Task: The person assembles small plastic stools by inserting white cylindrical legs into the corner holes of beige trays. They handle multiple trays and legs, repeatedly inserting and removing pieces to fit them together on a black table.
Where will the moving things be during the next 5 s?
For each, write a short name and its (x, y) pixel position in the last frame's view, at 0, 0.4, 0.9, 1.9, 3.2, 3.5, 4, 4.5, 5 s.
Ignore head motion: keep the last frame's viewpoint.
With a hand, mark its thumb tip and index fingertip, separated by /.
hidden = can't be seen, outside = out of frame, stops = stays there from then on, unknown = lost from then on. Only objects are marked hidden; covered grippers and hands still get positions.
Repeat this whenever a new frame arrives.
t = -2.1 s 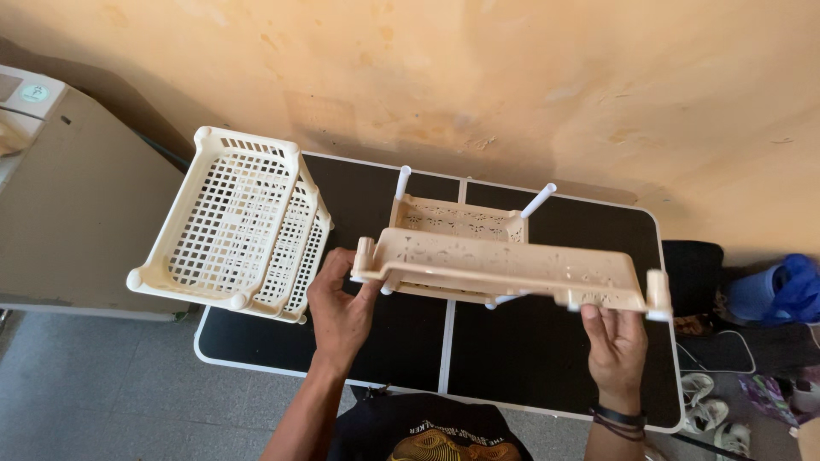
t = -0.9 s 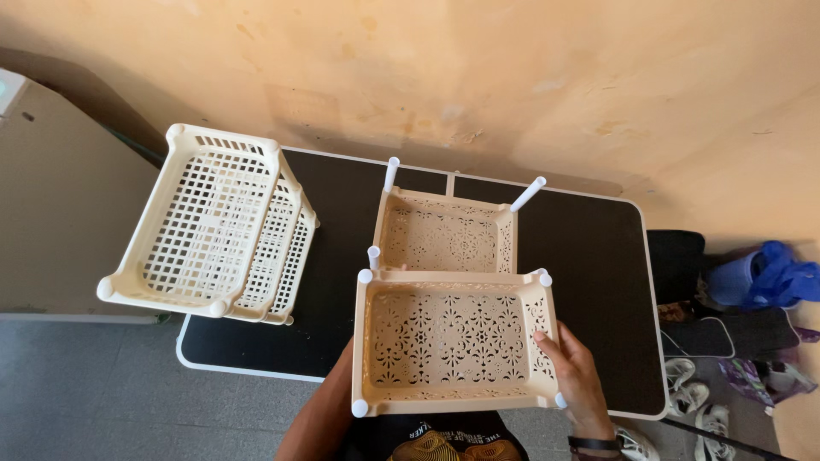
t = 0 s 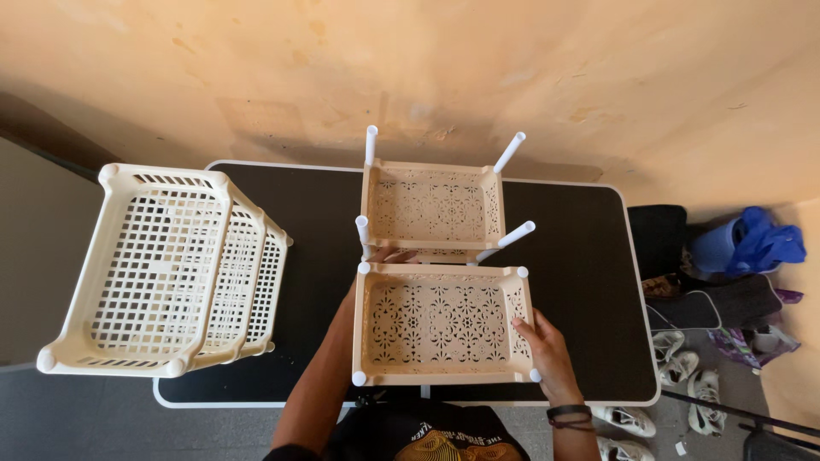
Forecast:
beige perforated tray: (443, 324) (437, 317) (424, 309) (426, 309) (425, 304) (430, 305) (438, 308) (443, 306) (448, 309)
left hand: (388, 250)/(401, 248) (347, 307)/(360, 306) (362, 310)/(362, 297) (359, 298)/(347, 282) (367, 306)/(355, 298) (374, 307)/(373, 306) (377, 310)/(376, 316) (385, 305)/(382, 302) (392, 306)/(389, 305)
right hand: (515, 321)/(510, 312) (499, 314)/(499, 302) (471, 308)/(479, 304) (491, 304)/(502, 287) (475, 305)/(481, 291) (482, 306)/(488, 290) (489, 305)/(500, 298) (497, 298)/(491, 296) (502, 301)/(494, 302)

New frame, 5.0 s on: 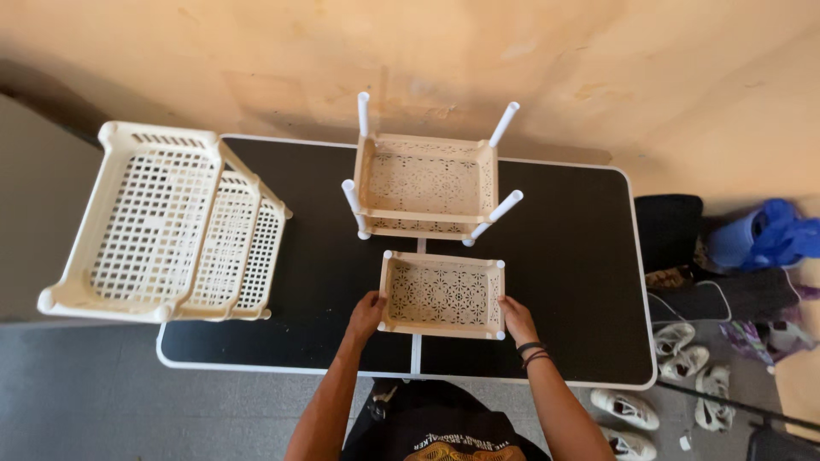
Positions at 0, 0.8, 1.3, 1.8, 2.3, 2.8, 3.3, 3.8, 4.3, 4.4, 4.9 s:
beige perforated tray: (442, 296) (528, 291) (565, 283) (593, 275) (590, 251) (593, 227) (600, 226) (612, 227) stops
left hand: (387, 290)/(384, 290) (474, 292)/(466, 293) (514, 308)/(504, 308) (549, 289)/(533, 269) (551, 274)/(548, 255) (554, 252)/(549, 232) (578, 253)/(563, 225) (592, 248)/(578, 215) (524, 252)/(503, 221) (510, 251)/(489, 220) (436, 239)/(420, 206)
right hand: (497, 290)/(489, 291) (587, 285)/(575, 286) (641, 271)/(633, 266) (617, 297)/(623, 278) (627, 260)/(622, 243) (627, 236)/(625, 223) (624, 251)/(632, 225) (634, 243)/(649, 213) (551, 245)/(560, 208) (536, 248)/(544, 210) (454, 245)/(465, 211)

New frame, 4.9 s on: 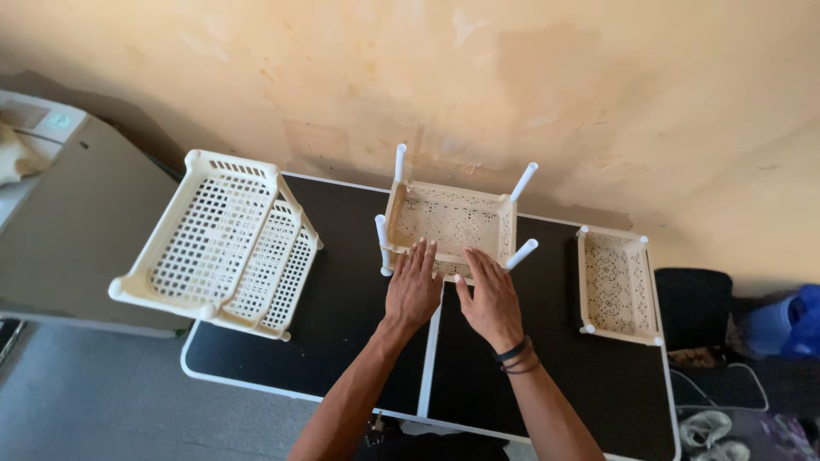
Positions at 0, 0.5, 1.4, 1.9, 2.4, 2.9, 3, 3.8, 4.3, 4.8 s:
white cylindrical leg: (520, 254) (520, 254) (518, 256) (522, 247) (514, 231) (462, 261) (457, 268) (452, 294) (454, 289) (458, 303)
left hand: (442, 272)/(430, 242) (472, 272)/(474, 243) (500, 277)/(509, 263) (501, 276)/(507, 265) (480, 241)/(490, 231) (462, 243)/(471, 229) (457, 250)/(464, 233) (450, 275)/(458, 257) (457, 281)/(462, 261) (458, 332)/(471, 314)
right hand: (456, 278)/(469, 248) (477, 265)/(489, 247) (508, 266)/(514, 255) (513, 260)/(516, 253) (502, 249)/(506, 238) (462, 277)/(478, 241) (457, 284)/(473, 248) (455, 309)/(465, 273) (458, 309)/(460, 281) (477, 303)/(459, 287)

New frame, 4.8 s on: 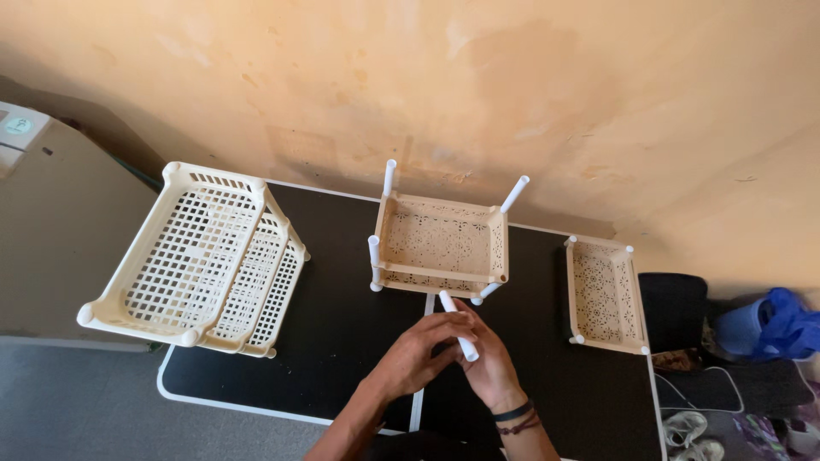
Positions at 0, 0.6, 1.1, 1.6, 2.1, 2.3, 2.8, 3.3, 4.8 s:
white cylindrical leg: (459, 325) (462, 327) (459, 333) (446, 328) (438, 329) (441, 334) (448, 333) (474, 330) (453, 316)
left hand: (460, 357)/(473, 338) (469, 372)/(446, 302) (471, 392)/(458, 314) (456, 384)/(445, 312) (452, 381)/(438, 324) (432, 329)/(450, 325) (447, 317)/(459, 310) (471, 360)/(485, 339) (422, 325)/(423, 306)
right hand: (475, 322)/(456, 304) (474, 322)/(459, 301) (472, 324)/(453, 311) (449, 331)/(437, 314) (445, 335)/(436, 334) (449, 339)/(435, 336) (457, 339)/(438, 341) (485, 309)/(468, 300) (491, 327)/(491, 308)

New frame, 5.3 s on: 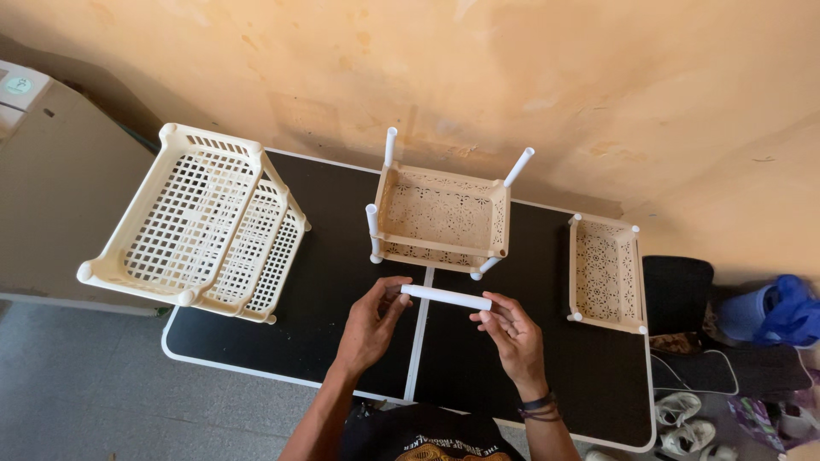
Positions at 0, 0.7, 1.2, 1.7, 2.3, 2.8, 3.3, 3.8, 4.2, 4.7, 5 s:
white cylindrical leg: (446, 297) (431, 309) (455, 315) (470, 315) (450, 307) (459, 321) (466, 315) (484, 327) (474, 317) (470, 312) (455, 294)
left hand: (406, 298)/(410, 282) (438, 316)/(442, 297) (447, 327)/(447, 285) (428, 319)/(431, 298) (428, 297)/(430, 286) (475, 284)/(483, 277) (480, 286)/(488, 271) (496, 369)/(511, 345) (468, 377)/(486, 364) (478, 341)/(486, 316) (450, 269)/(454, 255)
right hand: (485, 314)/(485, 294) (450, 343)/(451, 314) (468, 327)/(465, 311) (490, 328)/(486, 312) (478, 331)/(469, 318) (452, 346)/(437, 338) (468, 336)/(447, 332) (482, 295)/(456, 295) (481, 276)/(460, 272) (472, 297)/(451, 293) (472, 317)/(451, 316)

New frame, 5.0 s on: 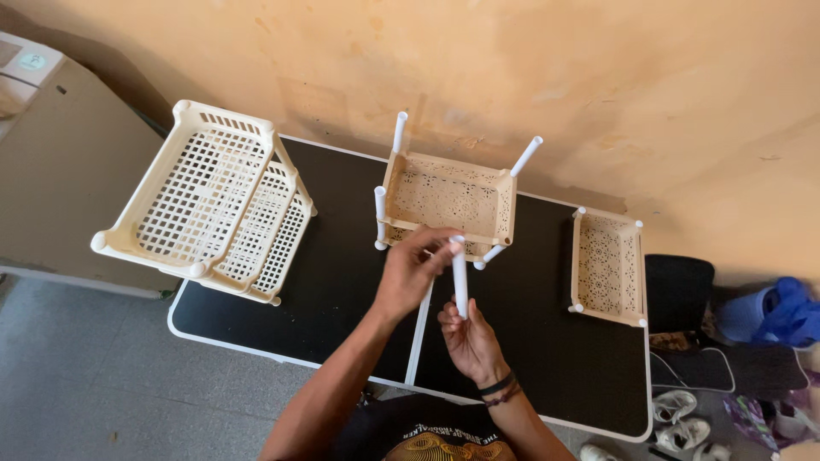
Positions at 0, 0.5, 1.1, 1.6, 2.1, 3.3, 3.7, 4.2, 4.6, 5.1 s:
white cylindrical leg: (460, 278) (453, 275) (453, 278) (473, 279) (540, 277) (535, 243) stops
left hand: (456, 252)/(461, 239) (416, 272)/(420, 262) (415, 278)/(419, 267) (457, 260)/(461, 245) (536, 280)/(537, 270) (525, 253)/(525, 245) (527, 254)/(525, 244) (526, 254)/(527, 242) (526, 254)/(525, 242) (520, 256)/(522, 244)
right hand: (475, 303)/(455, 301) (489, 288)/(481, 278) (488, 287)/(480, 280) (489, 310)/(485, 302) (540, 312)/(535, 304) (534, 266)/(535, 255) (533, 267)/(533, 258) (532, 271)/(532, 259) (532, 271)/(533, 259) (530, 273)/(538, 255)

